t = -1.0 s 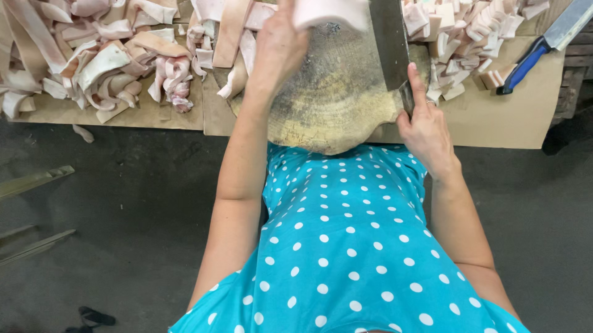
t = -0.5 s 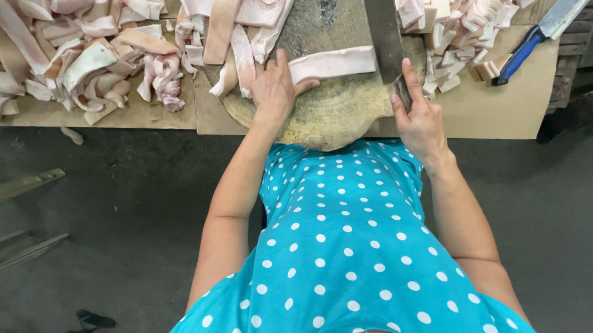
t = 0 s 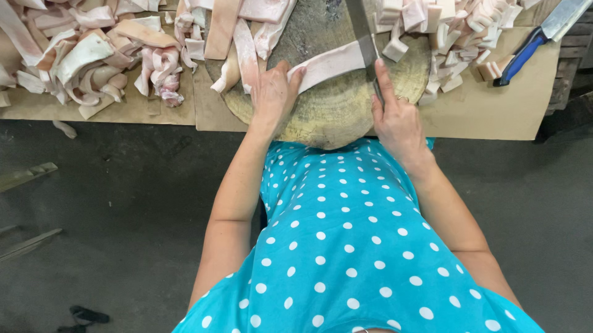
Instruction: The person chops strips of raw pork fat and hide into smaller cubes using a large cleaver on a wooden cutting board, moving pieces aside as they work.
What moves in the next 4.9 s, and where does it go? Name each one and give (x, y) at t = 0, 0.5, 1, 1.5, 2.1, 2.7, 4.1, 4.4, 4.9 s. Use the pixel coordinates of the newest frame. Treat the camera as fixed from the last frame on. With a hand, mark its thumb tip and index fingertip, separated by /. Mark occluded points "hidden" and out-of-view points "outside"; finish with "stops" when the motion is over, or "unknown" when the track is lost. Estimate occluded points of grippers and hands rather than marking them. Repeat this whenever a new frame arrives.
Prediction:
large metal cleaver: (363, 42) (408, 30) (400, 30) (365, 32) (359, 35) (423, 20) (350, 29) (409, 23) (370, 27)
pale pork fat strip: (329, 63) (331, 57) (334, 48) (337, 50) (338, 44) (342, 39) (337, 45) (342, 44) (339, 49)
left hand: (302, 70)/(289, 77) (303, 60)/(294, 66) (315, 46)/(304, 53) (321, 47)/(308, 52) (329, 35)/(316, 43) (324, 44)/(317, 25) (328, 40)/(325, 31) (327, 35)/(326, 25) (328, 54)/(325, 43)
right hand: (371, 97)/(383, 58) (399, 90)/(436, 56) (403, 68)/(426, 26) (375, 88)/(387, 43) (371, 88)/(384, 45) (405, 79)/(448, 46) (366, 91)/(375, 48) (401, 93)/(443, 52) (384, 75)/(401, 31)

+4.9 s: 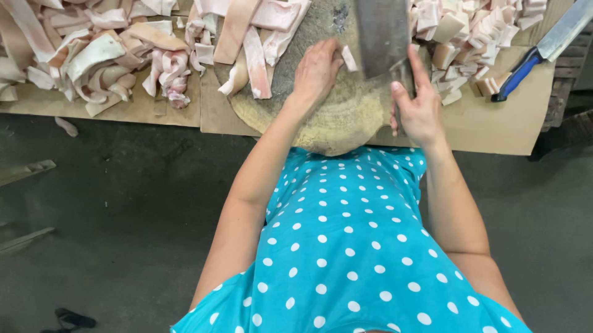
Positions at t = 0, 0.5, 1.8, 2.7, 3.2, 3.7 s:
large metal cleaver: (383, 39) (355, 50) (368, 40) (402, 30) (379, 40) (345, 59)
pale pork fat strip: (284, 34) (291, 21) (340, 55) (340, 58) (333, 60) hidden
left hand: (339, 62)/(336, 52) (302, 26)/(290, 2) (325, 61)/(318, 53) (327, 61)/(326, 50) (324, 59)/(322, 49) (248, 20)/outside
right hand: (394, 85)/(413, 45) (373, 106)/(386, 73) (375, 92)/(390, 56) (401, 89)/(436, 54) (385, 97)/(406, 55) (368, 126)/(377, 91)

